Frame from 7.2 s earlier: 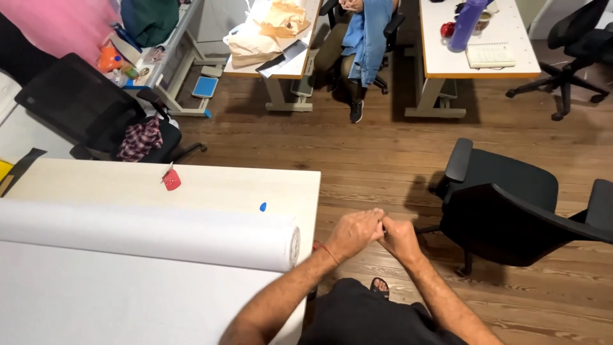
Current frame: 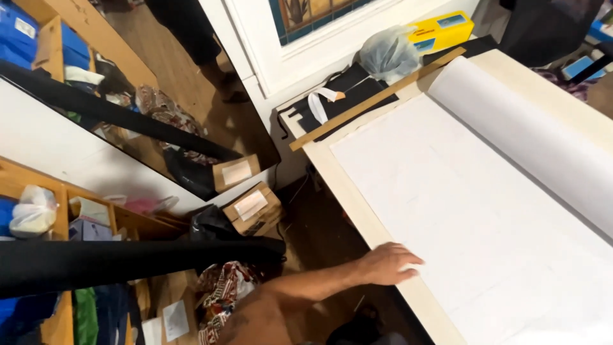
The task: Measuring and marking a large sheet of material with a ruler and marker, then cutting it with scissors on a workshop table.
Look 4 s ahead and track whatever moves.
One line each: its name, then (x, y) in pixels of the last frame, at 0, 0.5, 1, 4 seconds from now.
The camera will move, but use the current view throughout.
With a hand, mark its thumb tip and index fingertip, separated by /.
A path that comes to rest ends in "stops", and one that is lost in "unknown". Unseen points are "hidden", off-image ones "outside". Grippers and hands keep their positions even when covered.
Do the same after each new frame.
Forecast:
left hand: (416, 272)/(422, 262) outside outside outside

